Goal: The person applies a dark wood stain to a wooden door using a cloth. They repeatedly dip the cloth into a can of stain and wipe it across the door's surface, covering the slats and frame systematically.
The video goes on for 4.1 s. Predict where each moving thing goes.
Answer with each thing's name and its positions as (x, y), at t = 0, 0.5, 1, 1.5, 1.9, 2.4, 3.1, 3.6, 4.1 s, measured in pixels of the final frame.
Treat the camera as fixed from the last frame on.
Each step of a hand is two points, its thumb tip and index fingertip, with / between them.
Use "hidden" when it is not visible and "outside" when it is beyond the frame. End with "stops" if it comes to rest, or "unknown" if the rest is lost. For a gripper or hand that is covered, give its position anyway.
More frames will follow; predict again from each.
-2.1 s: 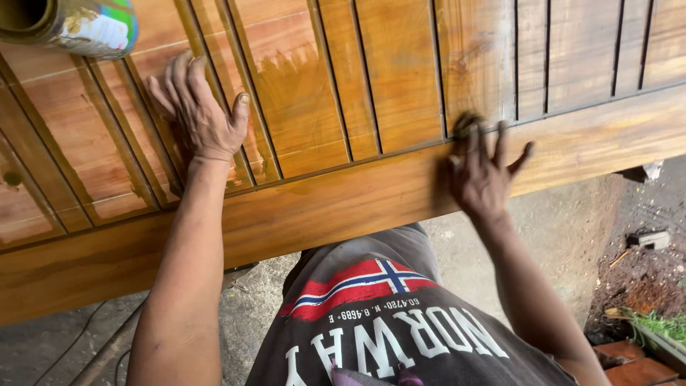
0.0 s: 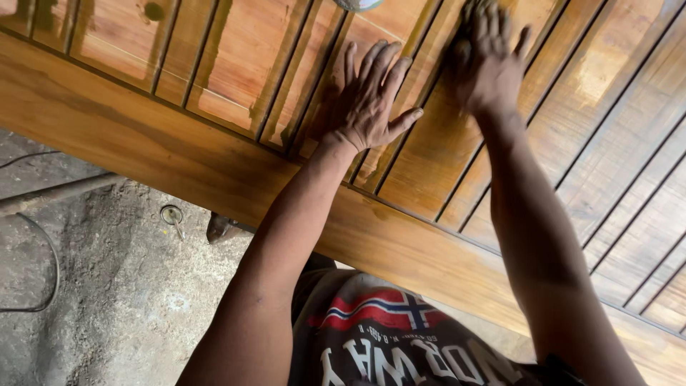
open tin can of wood stain: (359, 4) (359, 4) outside (433, 98) (444, 103) outside (384, 0) stops
small dark stained cloth: (472, 19) (453, 166) (466, 157) (460, 114) (494, 124) (471, 98) (434, 141) (440, 92) (428, 78)
left hand: (421, 105)/(404, 49) (383, 27)/outside outside (430, 136)/(429, 73) (440, 143)/(434, 68) (426, 39)/outside (389, 89)/(357, 45) stops
right hand: (449, 61)/(466, 20) (448, 173)/(451, 160) (471, 155)/(470, 152) (452, 130)/(453, 122) (500, 124)/(496, 117) (478, 105)/(476, 97) (415, 159)/(433, 115) (415, 138)/(419, 93) (405, 134)/(409, 89)

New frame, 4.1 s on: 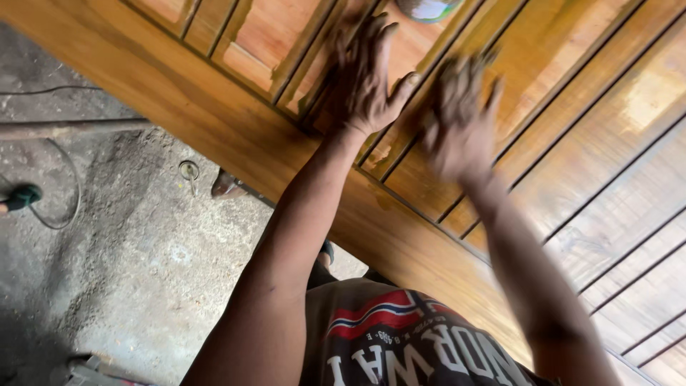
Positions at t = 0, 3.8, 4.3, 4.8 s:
small dark stained cloth: (461, 71) (562, 16) hidden hidden
left hand: (416, 77)/(392, 25) (437, 99)/(422, 39) (434, 111)/(420, 52) (434, 103)/(419, 46)
right hand: (424, 126)/(439, 80) (548, 18)/outside outside unknown

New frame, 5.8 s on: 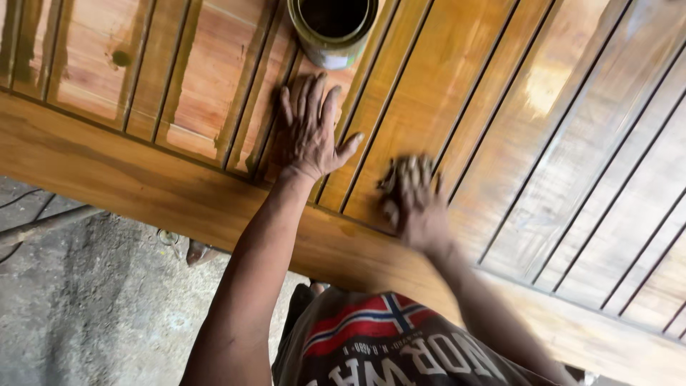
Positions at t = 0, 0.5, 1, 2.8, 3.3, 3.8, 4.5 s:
small dark stained cloth: (405, 172) (405, 191) hidden outside hidden hidden (462, 112)
right hand: (388, 186)/(404, 141) (389, 209)/(409, 172) outside outside unknown

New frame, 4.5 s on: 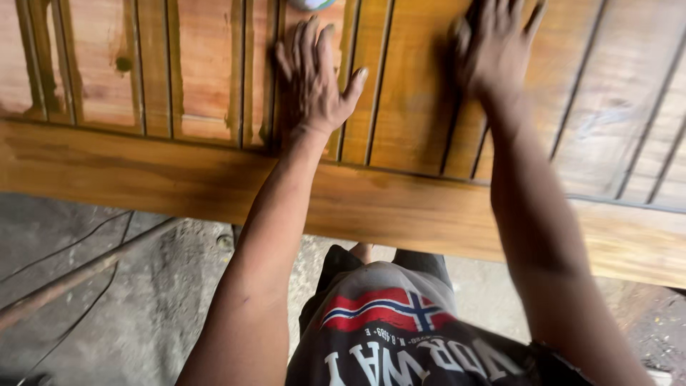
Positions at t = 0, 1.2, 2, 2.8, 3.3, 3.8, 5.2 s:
small dark stained cloth: (479, 13) (342, 151) hidden (629, 149) outside outside hidden
left hand: (363, 64)/(327, 21) (358, 63)/(318, 16) (355, 64)/(321, 34) (363, 57)/(335, 22) (463, 120)/(440, 87) (379, 47)/(361, 13) (403, 50)/outside
right hand: (457, 30)/outside (334, 193)/(341, 156) (336, 179)/(334, 155) (671, 135)/(677, 131) outside outside outside

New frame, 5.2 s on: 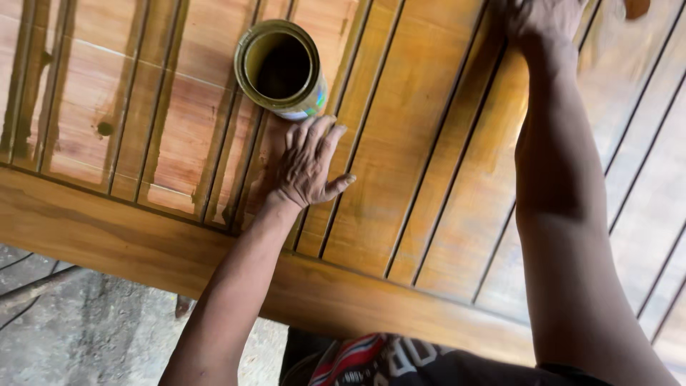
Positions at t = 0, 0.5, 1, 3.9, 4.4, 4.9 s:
small dark stained cloth: hidden (567, 2) hidden hidden (549, 118) (539, 120)
left hand: (353, 175)/(337, 122) (353, 173)/(338, 120) (353, 170)/(338, 117) (356, 168)/(337, 115) (357, 162)/(337, 111) (352, 164)/(336, 112)
right hand: (504, 9)/outside (528, 29)/outside (539, 33)/(562, 10) (574, 8)/outside (540, 147)/(551, 110) (532, 137)/(532, 125)

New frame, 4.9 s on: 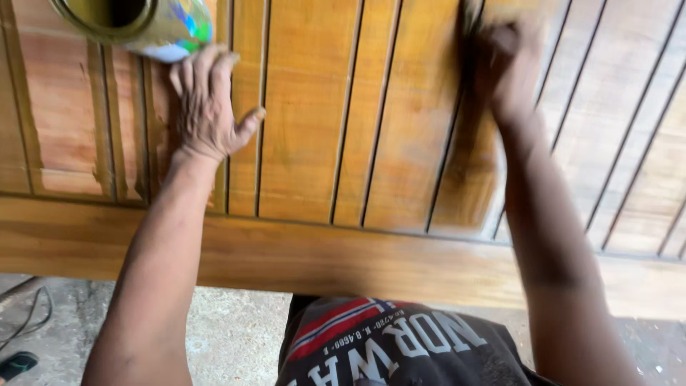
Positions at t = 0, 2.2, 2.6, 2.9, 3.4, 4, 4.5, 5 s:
small dark stained cloth: (469, 21) hidden hidden (477, 227) (508, 244) (401, 297) (305, 289) (186, 204)
left hand: (260, 111)/(231, 51) (420, 301)/(401, 284) (402, 305)/(381, 292) (414, 303)/(398, 287) (393, 353)/(376, 344) outside outside outside

